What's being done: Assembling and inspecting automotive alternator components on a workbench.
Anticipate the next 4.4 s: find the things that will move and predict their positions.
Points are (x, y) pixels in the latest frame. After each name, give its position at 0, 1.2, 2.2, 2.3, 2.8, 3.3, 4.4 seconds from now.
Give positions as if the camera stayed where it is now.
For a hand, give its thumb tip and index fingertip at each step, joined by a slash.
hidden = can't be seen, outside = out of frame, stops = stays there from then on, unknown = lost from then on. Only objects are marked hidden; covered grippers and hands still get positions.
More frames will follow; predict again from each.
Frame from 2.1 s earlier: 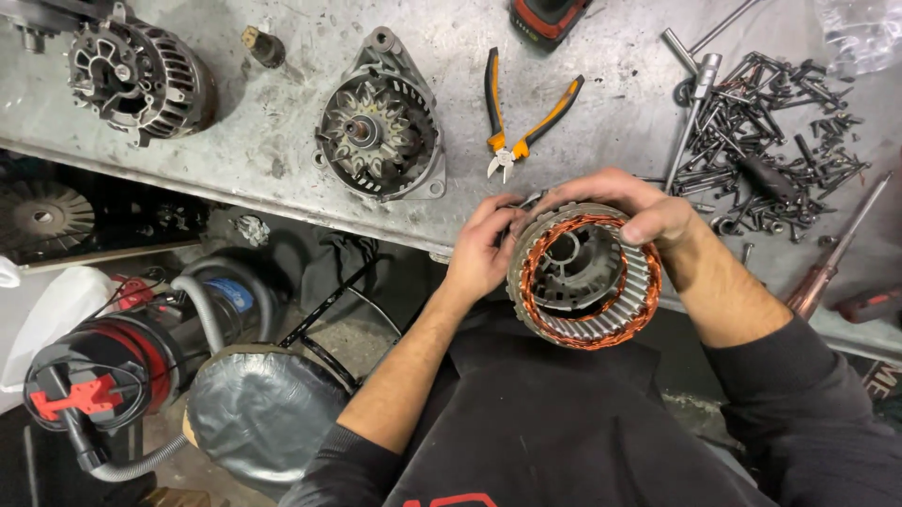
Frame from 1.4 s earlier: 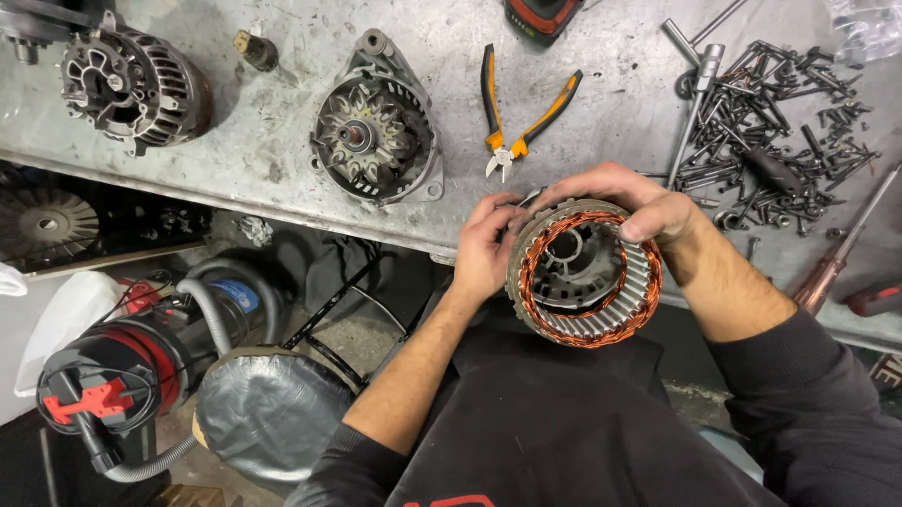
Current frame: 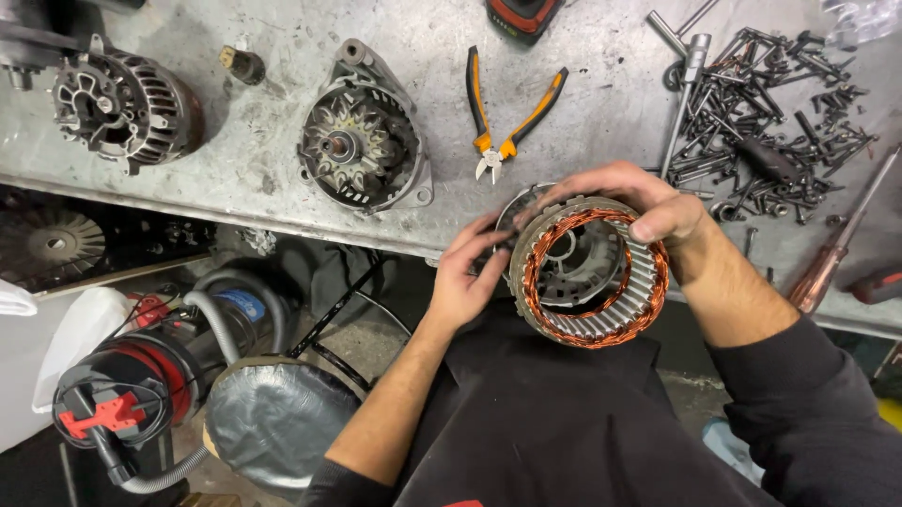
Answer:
stator ring with copper windings: (589, 273) (582, 267) (574, 261) (571, 258) (575, 257) (586, 274) (599, 268)
left hand: (504, 256)/(507, 235) (511, 237)/(510, 214) (518, 222)/(513, 205) (518, 224)/(510, 202) (519, 223)/(516, 199) (502, 259)/(505, 243) (516, 319)/(536, 294)
right hand: (648, 236)/(553, 204) (632, 219)/(554, 189) (622, 216)/(537, 194) (620, 213)/(546, 179) (624, 219)/(540, 189) (632, 248)/(539, 215) (650, 245)/(566, 197)

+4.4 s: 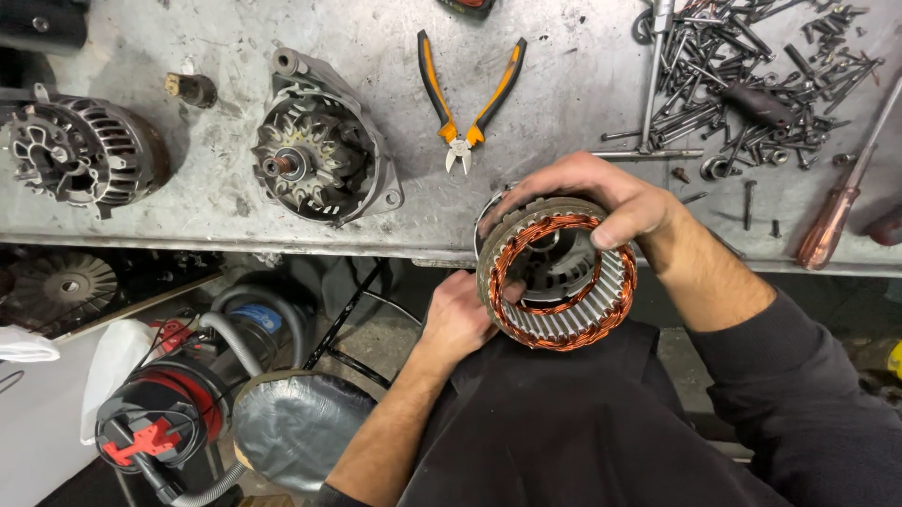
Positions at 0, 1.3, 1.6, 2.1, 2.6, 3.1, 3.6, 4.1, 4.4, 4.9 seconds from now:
left hand: (503, 315)/(519, 289) (493, 297)/(493, 276) (500, 298)/(494, 286) (500, 297)/(502, 288) (501, 289)/(497, 269) (480, 252)/(481, 234) (485, 245)/(481, 228) (483, 243)/(480, 225) (487, 248)/(481, 228) (490, 282)/(490, 262)

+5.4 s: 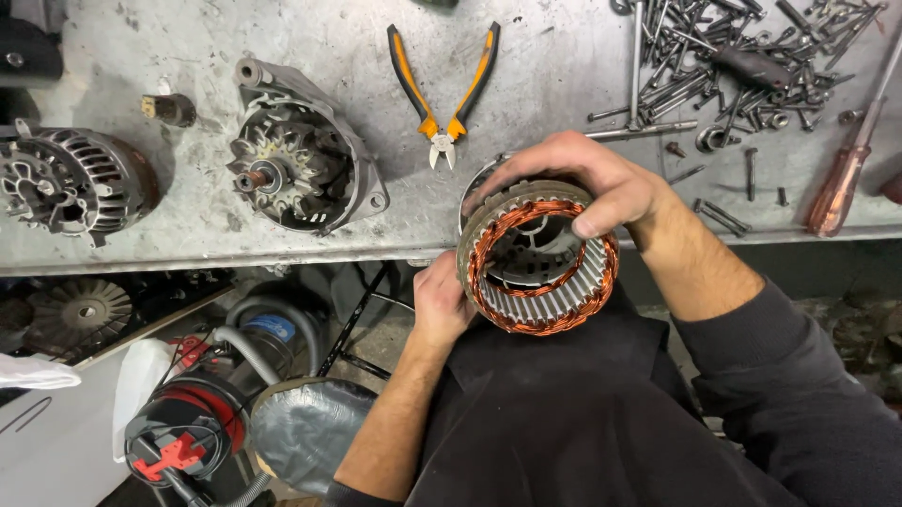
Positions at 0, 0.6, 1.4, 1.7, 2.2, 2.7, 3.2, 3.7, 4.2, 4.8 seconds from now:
stator ring with copper windings: (538, 258) (536, 258) (545, 233) (558, 227) (630, 185) (662, 278) (604, 344) (586, 373) (545, 406) (479, 440)
slotted aluminium alternator rear housing: (524, 224) (527, 224) (538, 217) (551, 215) (564, 229) (528, 360) (465, 393) (426, 440) (410, 437) (376, 437)
left hand: (481, 277)/(480, 256) (483, 262)/(471, 241) (547, 286)/(491, 192) (553, 280)/(487, 185) (555, 287)/(513, 174) (509, 389)/(525, 275) (470, 432)/(467, 318) (430, 477)/(431, 383) (413, 471)/(414, 375) (380, 469)/(382, 377)
right hand: (584, 230)/(489, 192) (586, 233)/(488, 196) (598, 204)/(520, 154) (606, 199)/(538, 141) (693, 152)/(625, 94) (700, 285)/(671, 236) (637, 403)/(631, 263) (595, 431)/(605, 303) (545, 468)/(574, 314) (483, 459)/(492, 365)

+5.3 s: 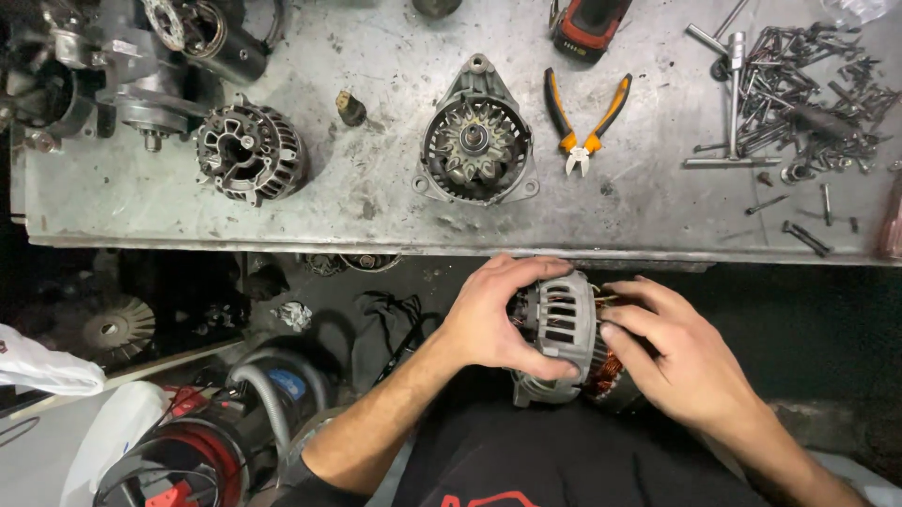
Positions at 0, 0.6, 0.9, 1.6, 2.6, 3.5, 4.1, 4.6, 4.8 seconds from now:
stator ring with copper windings: (622, 359) (620, 366) (621, 368) (617, 372) (629, 370) (628, 376) stops
left hand: (562, 370)/(565, 270) (575, 374)/(571, 276) (580, 370)/(562, 274) (524, 371)/(513, 325) (545, 360)/(541, 314) (531, 377)/(532, 322) (531, 366)/(518, 335) (536, 379)/(534, 329) (538, 377)/(534, 328)
right hand: (611, 336)/(607, 315) (609, 350)/(601, 329) (607, 364)/(592, 329) (594, 359)/(585, 338) (614, 354)/(603, 338) (608, 358)/(597, 342) (605, 358)/(596, 340) (608, 357)/(599, 338) (603, 364)/(597, 337)

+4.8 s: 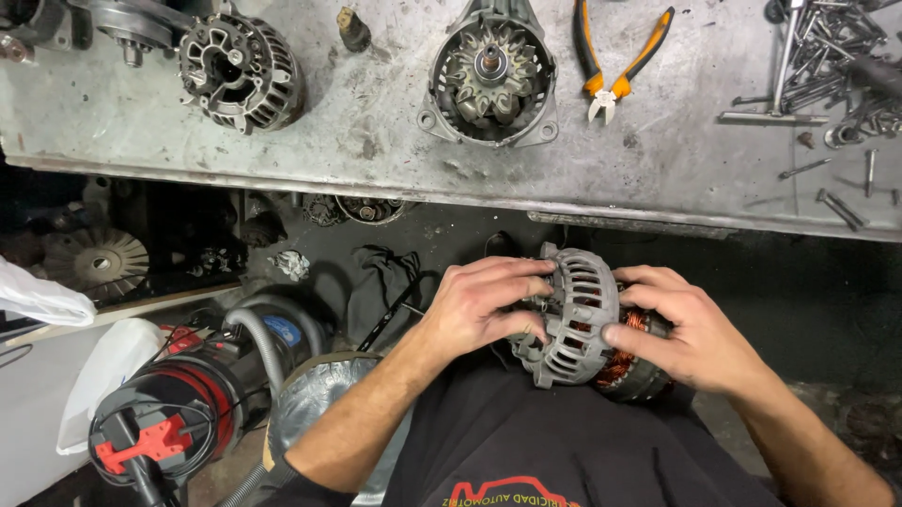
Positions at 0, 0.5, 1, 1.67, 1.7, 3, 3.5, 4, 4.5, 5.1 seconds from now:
stator ring with copper windings: (634, 352) (641, 347) (634, 348) (635, 353) (635, 353) (574, 305) (505, 300) (509, 287) (526, 292) (534, 305)
slotted aluminium alternator rear housing: (568, 317) (574, 313) (557, 334) (554, 340) (553, 341) (557, 323) (494, 312) (507, 302) (526, 307) (533, 320)
small black-handled screwdriver: (875, 72) (875, 72) (875, 72) (875, 72) (875, 72) (875, 72) (875, 72) outside (802, 319) (731, 327)
left hand: (543, 340)/(545, 289) (552, 343)/(548, 274) (553, 315)/(557, 291) (544, 342)/(548, 282) (539, 348)/(544, 274) (626, 223)/(683, 231) (641, 173)/(681, 207) (576, 160)/(617, 197) (518, 204)/(560, 229) (518, 219)/(568, 244)
right hand: (612, 333)/(608, 305) (619, 346)/(616, 311) (620, 373)/(610, 327) (632, 382)/(614, 336) (632, 384)/(615, 338) (660, 332)/(623, 281) (867, 171)/outside (884, 97)/outside outside outside/(883, 344)

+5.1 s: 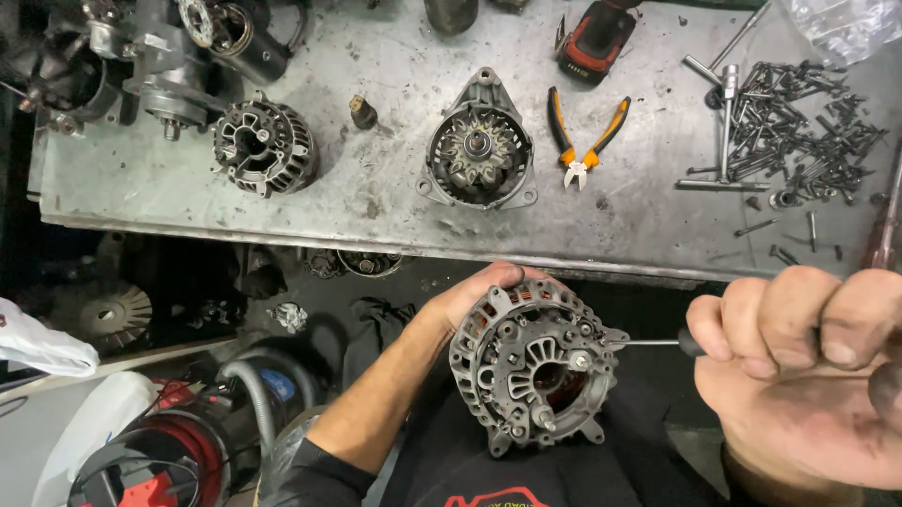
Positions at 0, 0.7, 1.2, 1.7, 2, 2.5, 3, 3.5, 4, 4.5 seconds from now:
stator ring with copper windings: (536, 352) (536, 355) (536, 354) (535, 355) (538, 362) (545, 358) (547, 356) (544, 357) (583, 338) (608, 353)
slotted aluminium alternator rear housing: (536, 366) (538, 369) (537, 368) (536, 371) (541, 379) (547, 376) (553, 372) (552, 374) (514, 364) (511, 374)
small black-handled screwdriver: (693, 342) (705, 336) (709, 351) (688, 345) (683, 361) (698, 247) (603, 183) (595, 185) stops
left hand: (517, 272)/(563, 295) (519, 277)/(563, 300) (524, 275)/(557, 292) (519, 279)/(564, 302) (527, 290)/(569, 307) (525, 288)/(571, 307) (528, 287)/(567, 300) (512, 293)/(568, 306) (481, 285)/(498, 273) (451, 361)/(502, 284)
right hand: outside/(837, 366) outside/(841, 387) (856, 426)/(828, 431) (847, 389)/(820, 409) (861, 453)/(831, 414) (763, 265)/(759, 257) (576, 221)/(568, 218) (566, 255)/(564, 244) (604, 330)/(569, 299) (617, 399)/(591, 360)

